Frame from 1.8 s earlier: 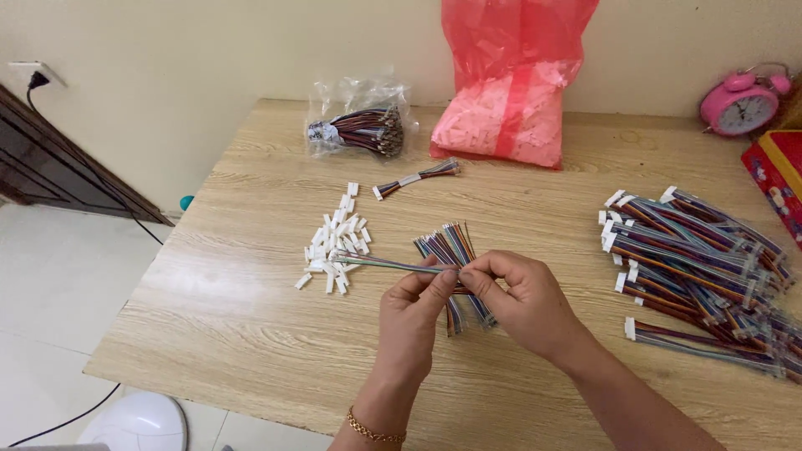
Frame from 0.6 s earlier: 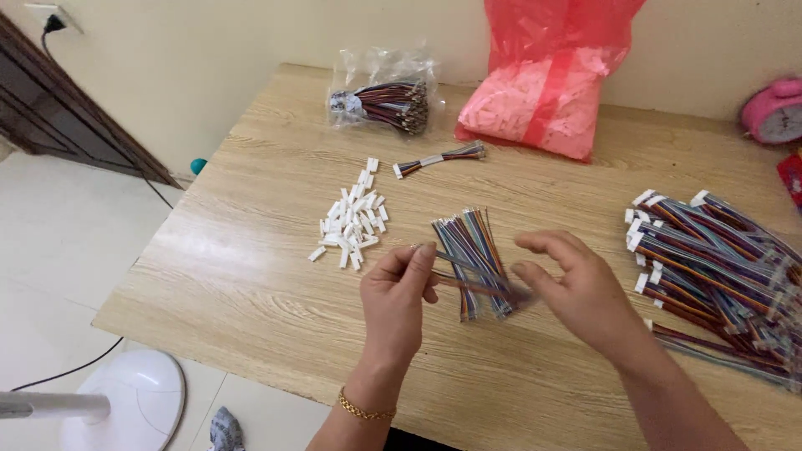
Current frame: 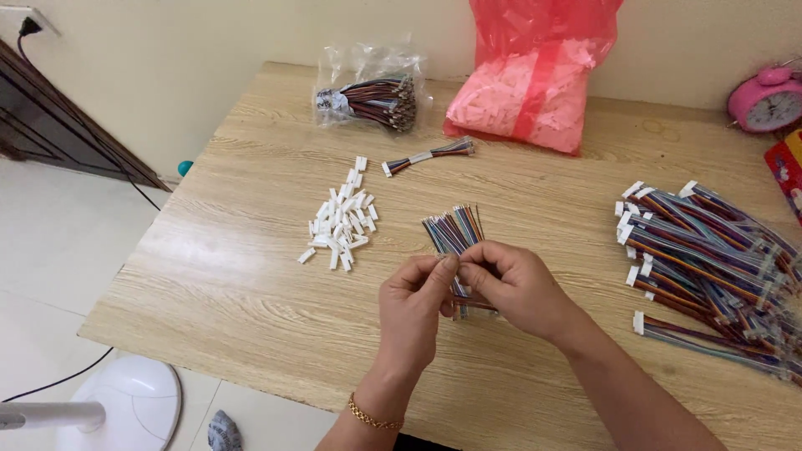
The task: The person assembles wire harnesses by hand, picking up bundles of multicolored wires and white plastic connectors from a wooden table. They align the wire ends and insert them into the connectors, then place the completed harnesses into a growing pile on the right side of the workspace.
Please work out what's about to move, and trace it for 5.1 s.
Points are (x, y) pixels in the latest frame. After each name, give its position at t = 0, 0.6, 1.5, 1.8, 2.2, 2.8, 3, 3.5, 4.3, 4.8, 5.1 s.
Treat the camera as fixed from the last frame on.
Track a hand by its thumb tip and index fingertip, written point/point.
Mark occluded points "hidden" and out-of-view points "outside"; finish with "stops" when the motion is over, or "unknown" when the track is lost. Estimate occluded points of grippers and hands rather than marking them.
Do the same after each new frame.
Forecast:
multicolored wire harness with white connector: (479, 298) (483, 304) (484, 306) (483, 309) (484, 309) (488, 308) (490, 314) (492, 306) stops
left hand: (449, 262)/(455, 265) (443, 261)/(451, 264) (447, 261)/(455, 260) (446, 262)/(456, 264) (437, 258)/(450, 261) (409, 296)/(407, 275) (422, 302)/(432, 301) (421, 285)/(436, 292) (421, 287)/(438, 297) stops
right hand: (464, 270)/(458, 273) (467, 273)/(467, 281) (465, 267)/(464, 278) (468, 270)/(469, 281) (460, 267)/(454, 272) (467, 262)/(465, 269) (465, 269)/(463, 273) (455, 299)/(461, 297) stops

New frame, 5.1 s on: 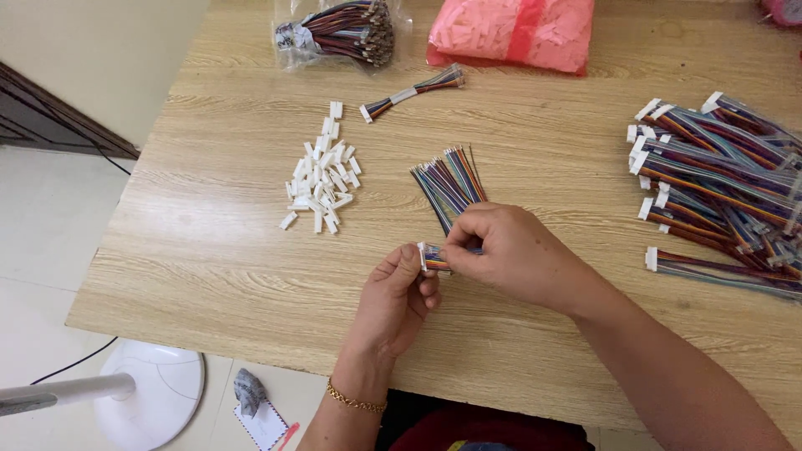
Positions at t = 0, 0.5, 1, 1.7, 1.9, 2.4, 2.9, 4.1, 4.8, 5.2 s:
multicolored wire harness with white connector: (491, 261) (500, 259) (500, 258) (499, 258) (504, 258) (502, 261) (509, 257) (638, 184) hidden hidden
left hand: (408, 244)/(429, 257) (408, 246)/(426, 257) (409, 245)/(428, 256) (412, 248)/(431, 250) (416, 247)/(435, 246) (419, 249)/(437, 251) (428, 251)/(442, 249) (355, 276)/(350, 249) (427, 257)/(422, 234) (429, 261)/(428, 240)
right hand: (447, 258)/(456, 253) (450, 254)/(459, 250) (448, 256)/(457, 252) (449, 251)/(457, 249) (450, 255)/(461, 251) (453, 252)/(460, 255) (452, 256)/(462, 251) (572, 156)/(579, 155) (469, 261)/(490, 223) (455, 270)/(456, 247)

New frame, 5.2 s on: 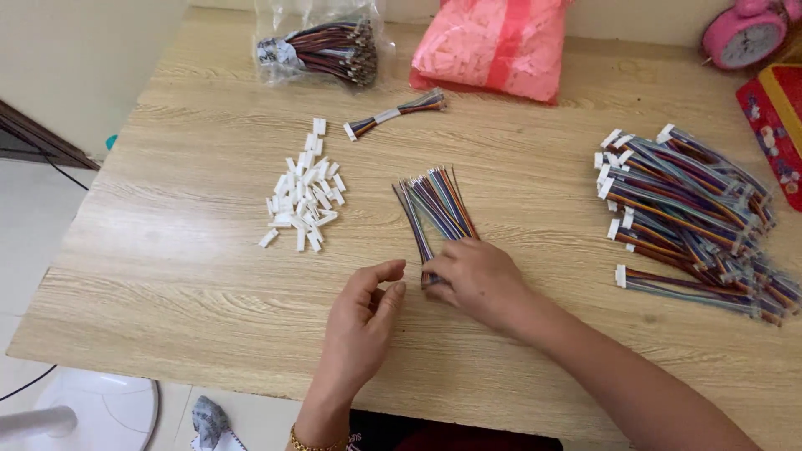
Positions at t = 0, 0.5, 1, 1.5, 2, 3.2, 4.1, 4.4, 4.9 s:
bundle of multicolored wires: (416, 232) (354, 250) (339, 262) (317, 335) (363, 310) (363, 291) (362, 285) (355, 290) (350, 288)
left hand: (402, 288)/(402, 266) (416, 264)/(427, 249) (433, 252)/(444, 257) (431, 239)/(448, 239) (349, 225)/(380, 230) (328, 235)/(347, 238) (424, 257)/(449, 267) (420, 254)/(445, 262) (410, 251)/(424, 259)
right hand: (427, 296)/(429, 273) (445, 274)/(438, 251) (451, 252)/(445, 257) (445, 255)/(425, 247) (477, 277)/(467, 283) (473, 264)/(464, 274) (461, 263)/(451, 269) (464, 266)/(453, 272) (469, 269)/(457, 272)

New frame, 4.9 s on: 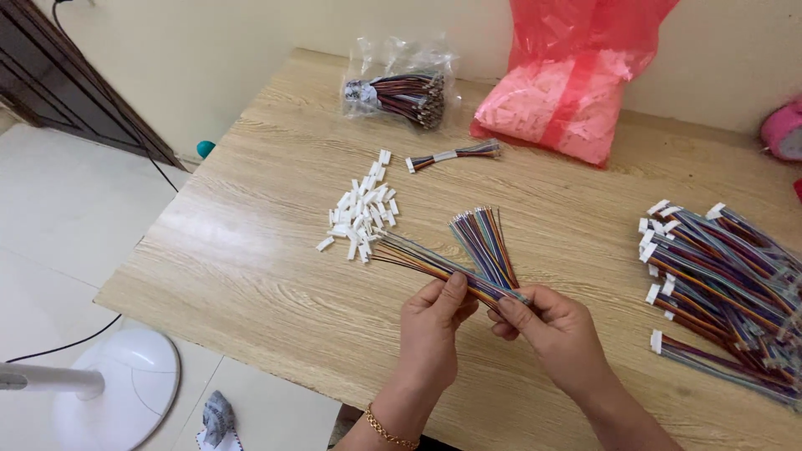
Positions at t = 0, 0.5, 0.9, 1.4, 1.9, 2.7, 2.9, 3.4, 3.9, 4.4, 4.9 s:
bundle of multicolored wires: (449, 271) (473, 284) (489, 296) (496, 303) (498, 311) (501, 317) (504, 315) (516, 312) (518, 319) (516, 315) (515, 311)
left hand: (458, 276)/(469, 287) (400, 252)/(415, 252) (440, 262)/(453, 268) (454, 269)/(463, 268) (462, 273)/(470, 273) (467, 281)/(478, 275) (474, 288)/(479, 275) (450, 278)/(465, 280) (457, 281)/(464, 289) (463, 291)/(467, 288) (454, 286)/(461, 287)
right hand: (509, 304)/(496, 306) (531, 319)/(515, 323) (529, 303)/(543, 263) (477, 277)/(470, 261) (474, 284)/(463, 284) (475, 296)/(467, 302) (481, 294)/(475, 300) (481, 299)/(478, 298) stops

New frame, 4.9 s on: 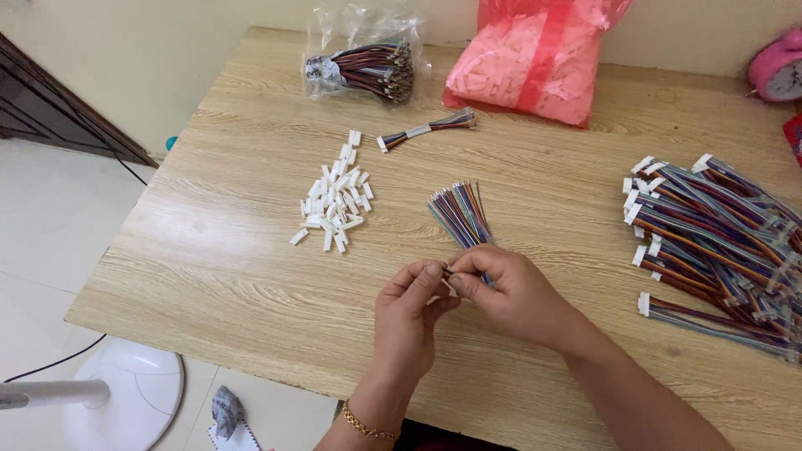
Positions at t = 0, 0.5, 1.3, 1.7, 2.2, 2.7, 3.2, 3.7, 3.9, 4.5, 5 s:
bundle of multicolored wires: (496, 288) (485, 281) (462, 283) (459, 283) (466, 268) (465, 268) (474, 265) (487, 277) (489, 280) (496, 281) (496, 281)
small white plastic connector: (298, 236) (298, 236) (298, 236) (298, 236) (290, 242) (401, 276) (396, 266) (406, 271) (407, 272) stops
left hand: (431, 268)/(439, 269) (429, 269)/(433, 274) (400, 272)/(407, 277) (395, 266)/(399, 274) (295, 247)/(283, 238) (397, 285)/(398, 273) (388, 268)/(398, 246) (395, 270)/(409, 249) (395, 270)/(409, 249) (402, 277)/(411, 256) (404, 276)/(411, 258)
right hand: (455, 283)/(455, 282) (448, 280)/(446, 283) (422, 278)/(427, 282) (418, 283)/(422, 281) (431, 263)/(430, 268) (425, 274)/(421, 274) (434, 275)/(436, 275) (433, 288)/(446, 287) stops

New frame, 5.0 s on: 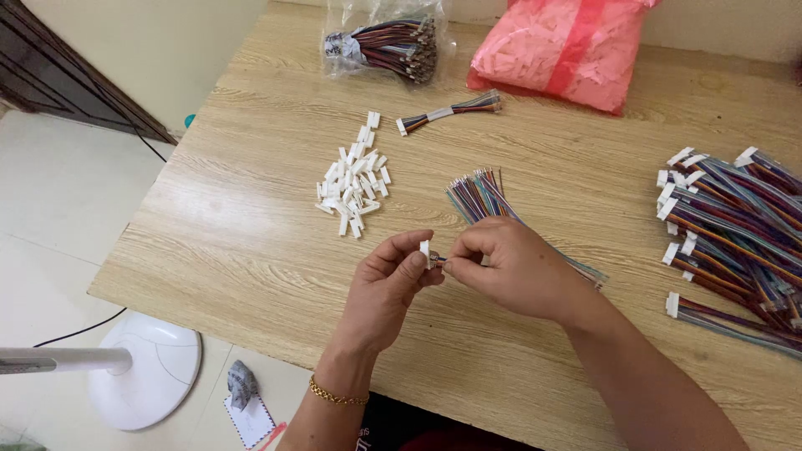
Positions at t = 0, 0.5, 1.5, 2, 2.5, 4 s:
left hand: (419, 254)/(427, 236) (419, 252)/(429, 235) (424, 256)/(432, 239) (422, 257)/(431, 238) (416, 255)/(424, 236) (427, 257)/(434, 251)

